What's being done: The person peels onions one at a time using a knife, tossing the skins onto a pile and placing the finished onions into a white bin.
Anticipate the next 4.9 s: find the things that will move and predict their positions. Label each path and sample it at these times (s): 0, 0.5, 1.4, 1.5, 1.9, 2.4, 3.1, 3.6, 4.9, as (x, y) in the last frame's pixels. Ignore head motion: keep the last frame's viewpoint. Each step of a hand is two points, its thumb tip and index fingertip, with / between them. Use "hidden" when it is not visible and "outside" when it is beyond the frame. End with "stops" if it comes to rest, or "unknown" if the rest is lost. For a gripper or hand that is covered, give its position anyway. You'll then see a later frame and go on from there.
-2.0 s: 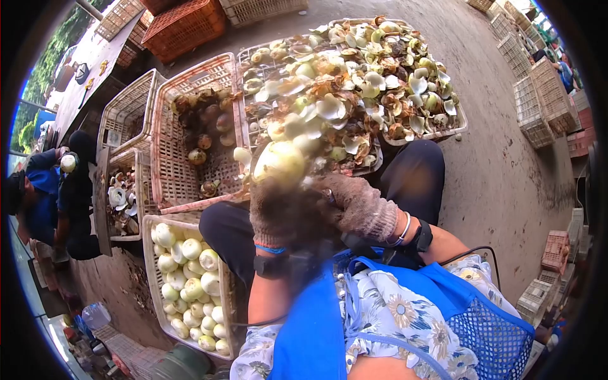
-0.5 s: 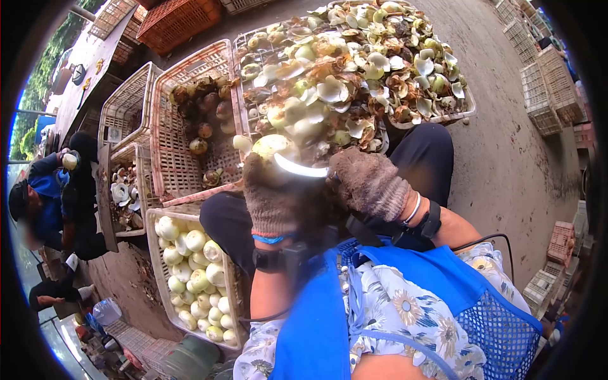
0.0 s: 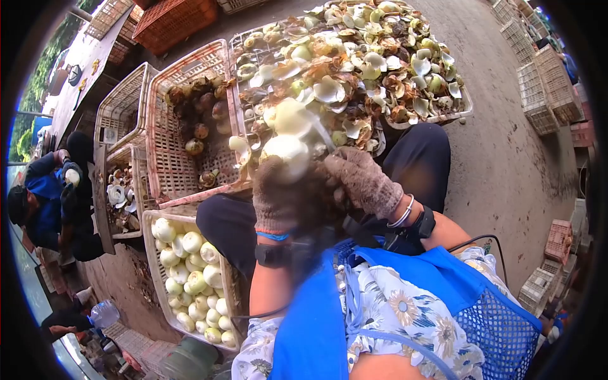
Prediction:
curved knife: (326, 139) (331, 110) (305, 133) (305, 133) (323, 92) (344, 45) (296, 112) (363, 49) (338, 114)
large pale onion: (284, 157) (308, 153) (298, 161) (299, 163) (303, 165) (265, 147) (297, 132) (259, 145) hidden
left hand: (277, 163)/(283, 144) (333, 162)/(286, 116) (314, 166)/(287, 139) (317, 171)/(290, 140) (314, 173)/(294, 150) (230, 166)/(265, 117) (314, 129)/(299, 112) (215, 157)/(258, 119) (163, 277)/(163, 268)
right hand: (325, 171)/(327, 164) (331, 140)/(311, 130) (315, 164)/(313, 135) (318, 165)/(312, 138) (321, 159)/(319, 142) (340, 83)/(351, 59) (315, 147)/(310, 104) (347, 63)/(360, 47) (329, 137)/(332, 122)

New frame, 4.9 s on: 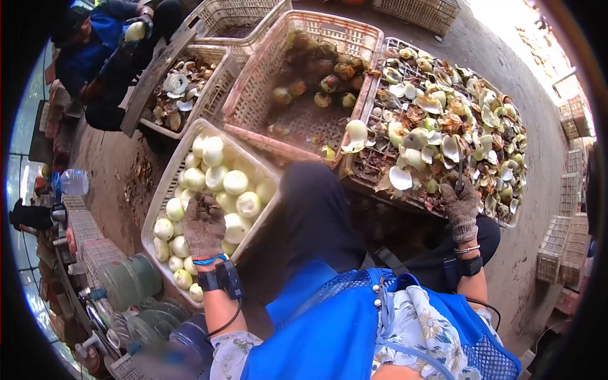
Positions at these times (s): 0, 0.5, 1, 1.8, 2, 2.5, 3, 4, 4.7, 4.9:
curved knife: (461, 175) (488, 142) (476, 138) (480, 147) (476, 141) (470, 172) (462, 205) (447, 196) (472, 173) (463, 201)
greenish onion with dark skin: (328, 153) (328, 153) (333, 153) (326, 104) (324, 88) (410, 114) (433, 170) (440, 177) (452, 194) (450, 191)
left hand: (193, 201)/(199, 192) (313, 82)/(311, 82) (329, 145)/(328, 143) (328, 139)/(326, 135) (323, 85)/(328, 87) (373, 99)/(406, 92) (420, 169)/(430, 147) (424, 192)/(441, 174) (451, 196)/(453, 180) (454, 202)/(449, 173)
right hand: (444, 186)/(450, 176) (462, 153)/(467, 143) (455, 145)/(461, 141) (460, 156)/(466, 144) (459, 153)/(464, 141) (458, 186)/(465, 167) (461, 239)/(473, 216) (461, 208)/(465, 195) (459, 197)/(458, 187) (459, 206)/(463, 195)

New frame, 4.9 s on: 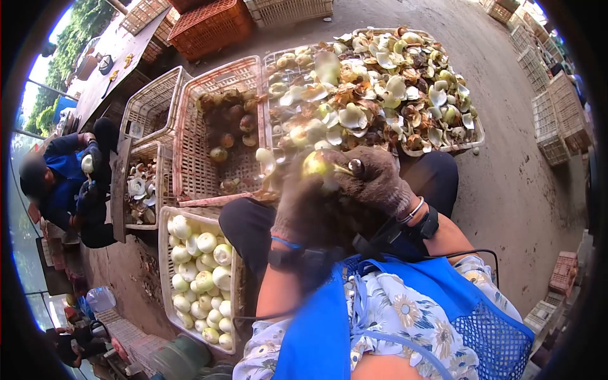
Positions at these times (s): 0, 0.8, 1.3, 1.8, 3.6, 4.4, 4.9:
curved knife: (342, 168) (366, 114) (350, 153) (371, 92) (325, 173) (330, 172) (330, 175)
greenish onion with dark skin: (321, 168) (313, 150) (323, 158) (312, 159) (311, 156) (305, 161) (323, 155)
left hand: (322, 177)/(318, 152) (305, 162)/(308, 135) (353, 177)/(353, 148) (310, 182)/(308, 143) (331, 187)/(316, 148) (312, 164)/(298, 149) (303, 164)/(321, 148)
right hand: (339, 175)/(339, 162) (353, 137)/(354, 128) (341, 163)/(345, 151) (370, 105)/(378, 101) (355, 180)/(351, 167) (339, 183)/(341, 176) (348, 187)/(350, 176)

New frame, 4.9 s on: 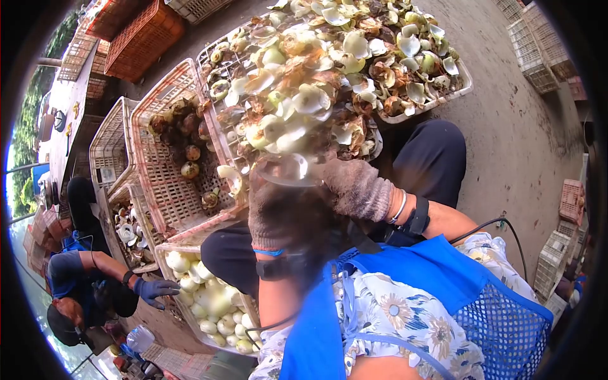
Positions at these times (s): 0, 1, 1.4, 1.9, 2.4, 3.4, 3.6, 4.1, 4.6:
curved knife: (299, 183) (321, 119) (311, 130) (303, 185) (298, 193) (290, 191) (290, 187) (300, 161) hidden
greenish onion with dark skin: (280, 172) (280, 171) (278, 161) (274, 183) (275, 189) (248, 184) (249, 185) (267, 179) (292, 183)
left hand: (259, 192)/(276, 162) (304, 182)/(286, 157) (303, 184)/(284, 145) (254, 208)/(273, 174) (278, 209)/(274, 164) (231, 193)/(245, 163) (234, 191)/(249, 162) (276, 182)/(271, 161) (302, 192)/(286, 166)
right hand: (324, 192)/(323, 178) (342, 130)/(345, 127) (304, 168)/(303, 170) (318, 197)/(320, 182) (325, 214)/(318, 195) (326, 194)/(322, 177) (327, 188)/(321, 170) (316, 191)/(319, 191) (307, 172)/(291, 158)

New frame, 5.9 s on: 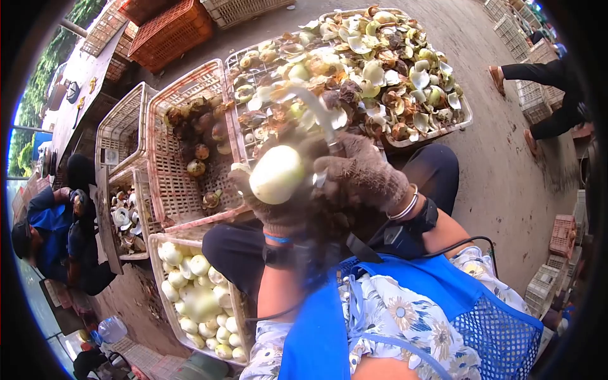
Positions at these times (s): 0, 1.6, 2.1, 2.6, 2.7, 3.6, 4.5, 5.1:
curved knife: (325, 125) (277, 141) (287, 145) (297, 148) (298, 163) (318, 135) (331, 137) (344, 55)
greenish onion with dark skin: (277, 175) (286, 166) (290, 165) (302, 170) (302, 170) (310, 175) (320, 184) (307, 189)
left hand: (240, 172)/(278, 140) (284, 178)/(296, 158) (288, 172)/(288, 146) (320, 174)/(308, 150) (321, 175)/(309, 156) (330, 189)/(305, 147) (320, 189)/(306, 157) (284, 201)/(298, 159)
right hand: (317, 166)/(313, 149) (309, 163)/(308, 155) (313, 165)/(302, 132) (327, 177)/(306, 150) (326, 177)/(305, 154) (336, 178)/(332, 165) (334, 174)/(331, 167) (349, 109)/(361, 68)

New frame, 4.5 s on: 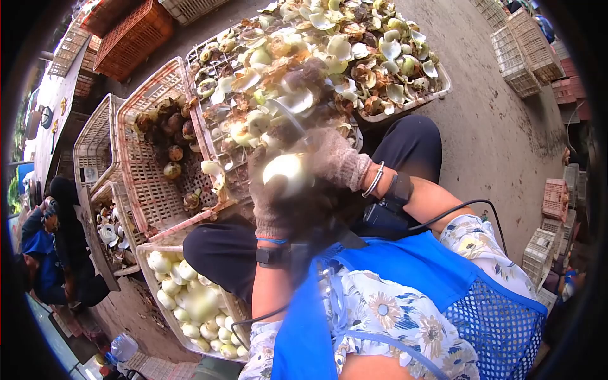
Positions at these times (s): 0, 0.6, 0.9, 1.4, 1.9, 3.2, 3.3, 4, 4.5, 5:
curved knife: (295, 122) (295, 32) (255, 121) (266, 148) (258, 105) (227, 103) (250, 105) (272, 216) (283, 203) (282, 184)
greenish onion with dark skin: (287, 175) (268, 185) (195, 208) (193, 335) hidden hidden hidden hidden hidden hidden
reddish-brown onion: (189, 129) (189, 129) (189, 129) (189, 129) (189, 129) (213, 148) (228, 158) (229, 199) (235, 208) (247, 198)
left hand: (284, 181)/(269, 147) (244, 202)/(257, 152) (165, 237)/(181, 185) (187, 352)/(180, 329) (133, 250)/(137, 238) (211, 164)/(176, 119) (232, 181)/(193, 131) (252, 231)/(224, 185) (263, 224)/(219, 188) (233, 224)/(245, 191)
right hand: (302, 161)/(299, 153) (307, 89)/(315, 43) (262, 167)/(257, 151) (279, 180)/(276, 165) (268, 123)/(264, 100) (228, 130)/(226, 129) (241, 154)/(227, 136) (303, 231)/(302, 209) (313, 210)/(302, 194) (310, 227)/(308, 218)

